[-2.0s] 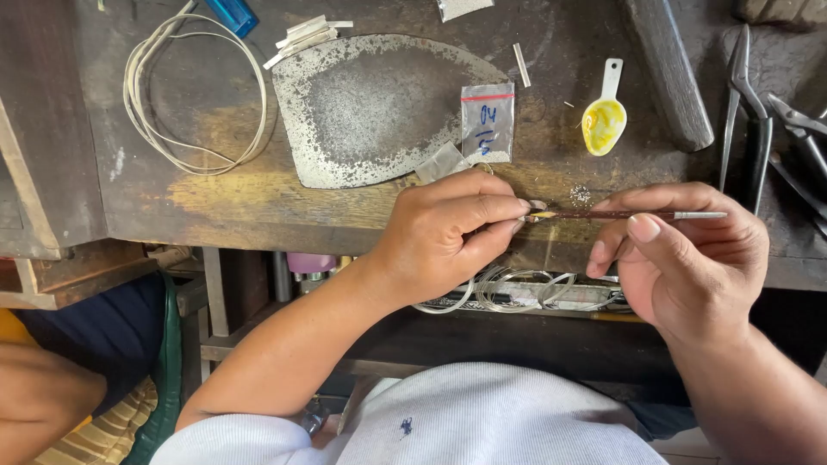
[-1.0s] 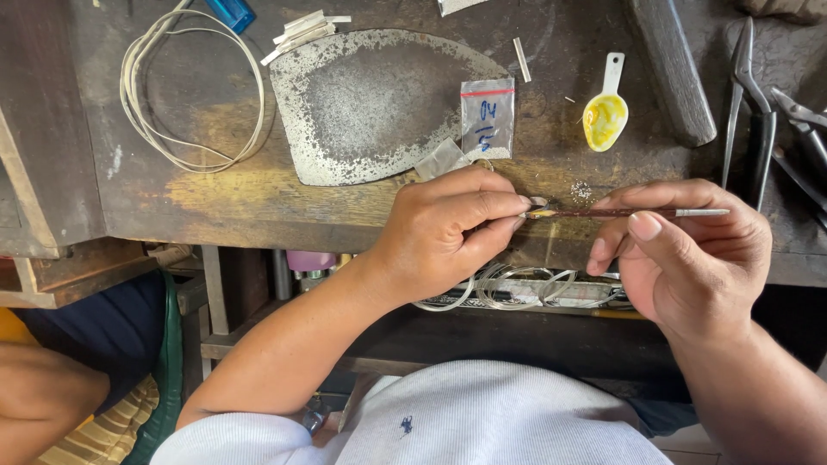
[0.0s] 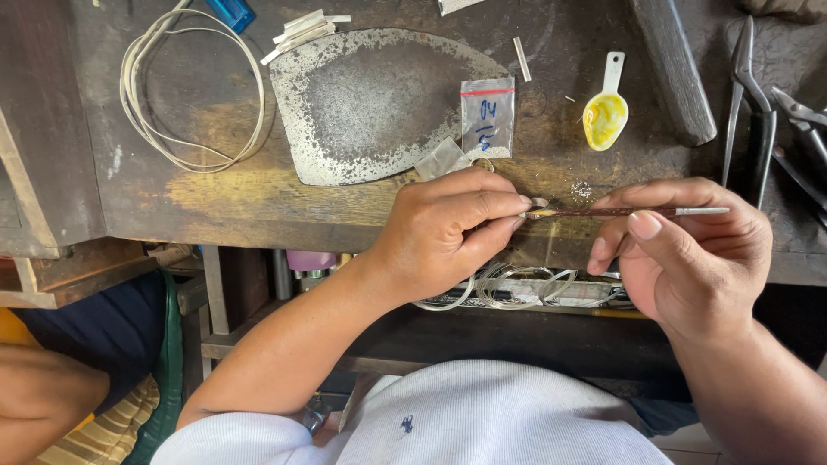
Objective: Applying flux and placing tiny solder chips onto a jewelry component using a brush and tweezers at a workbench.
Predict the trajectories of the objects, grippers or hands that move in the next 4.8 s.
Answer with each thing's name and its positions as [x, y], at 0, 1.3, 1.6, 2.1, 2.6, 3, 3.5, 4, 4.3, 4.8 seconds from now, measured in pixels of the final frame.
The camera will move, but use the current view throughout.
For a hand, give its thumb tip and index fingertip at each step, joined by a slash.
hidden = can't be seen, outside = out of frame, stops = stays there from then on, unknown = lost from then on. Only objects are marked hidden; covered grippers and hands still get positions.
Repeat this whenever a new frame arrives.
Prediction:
silver ring: [538, 204] [524, 202] [540, 208] [531, 201] [528, 202] [525, 192] stops
thin brown-handled brush: [631, 212] [679, 210] outside outside [808, 225] [684, 219] [661, 218] [662, 217] [672, 217] [662, 215]
long dark metal tweezers: [805, 187] [805, 187] [805, 187] [815, 233] [823, 269] [691, 219] [651, 217] stops
left hand: [520, 214]/[527, 206] [530, 224]/[525, 225] [539, 227]/[531, 228] [519, 214]/[520, 218] [529, 223]/[529, 223] [529, 215]/[520, 219] stops
right hand: [637, 219]/[624, 206] [730, 217]/[683, 196] outside unknown

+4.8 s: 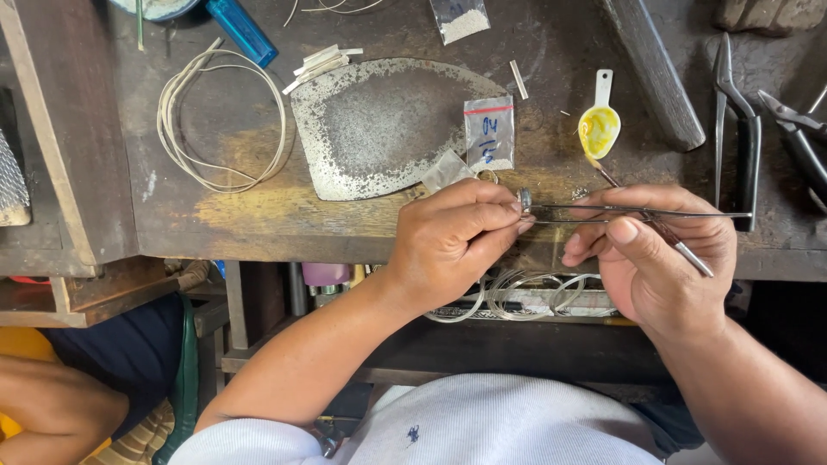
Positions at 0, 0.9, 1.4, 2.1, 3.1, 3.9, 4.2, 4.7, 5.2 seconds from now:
thin brown-handled brush: [650, 216] [648, 216] [672, 220] [658, 221] stops
long dark metal tweezers: [642, 213] [642, 215] [672, 219] [647, 221] [646, 220] [658, 222] [653, 222] stops
left hand: [527, 219]/[519, 223] [528, 219]/[520, 223] [515, 213]/[518, 211] stops
right hand: [617, 227]/[603, 199] [613, 232]/[603, 201] [639, 240]/[626, 211] [620, 241]/[612, 212] stops

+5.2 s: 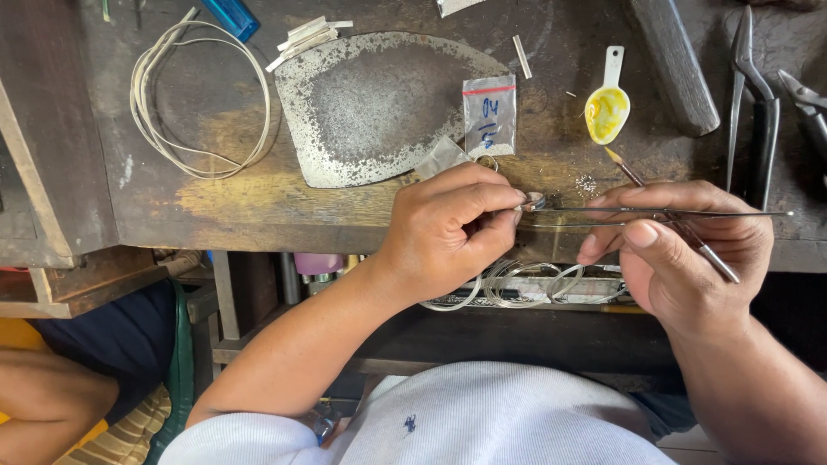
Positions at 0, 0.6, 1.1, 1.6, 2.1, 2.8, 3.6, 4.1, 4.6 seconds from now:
left hand: [511, 205]/[521, 201] [515, 207]/[521, 203] [530, 216]/[525, 217] stops

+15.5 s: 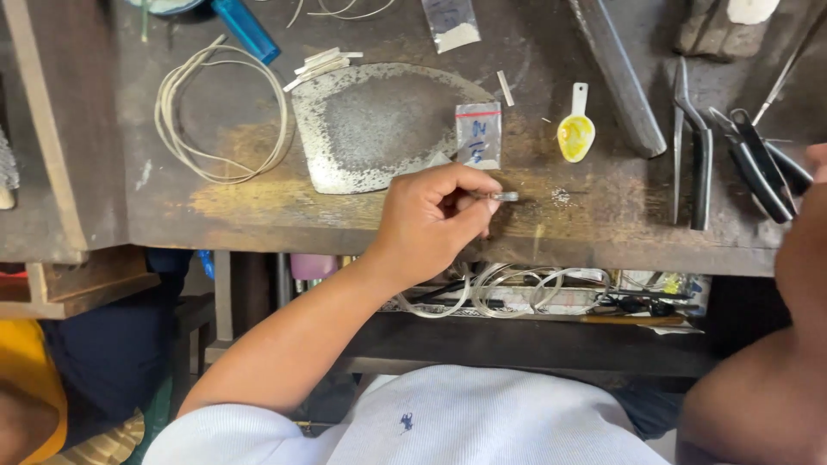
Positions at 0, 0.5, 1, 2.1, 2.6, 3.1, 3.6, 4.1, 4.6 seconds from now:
silver ring: [504, 196] [498, 188] [499, 193] [508, 198] [507, 192] [522, 225] [539, 248] [499, 238] [504, 212]
thin brown-handled brush: hidden [677, 170] [682, 149] [653, 135] [659, 138] [565, 192] [567, 211] [576, 217] [608, 203]
left hand: [492, 201]/[496, 200] [490, 201]/[492, 193] [492, 200]/[495, 197] [493, 205]/[504, 195] [499, 202]/[497, 202] [520, 239]/[515, 237] [508, 248]/[524, 234] [498, 229]/[504, 210] [498, 216]/[495, 205]

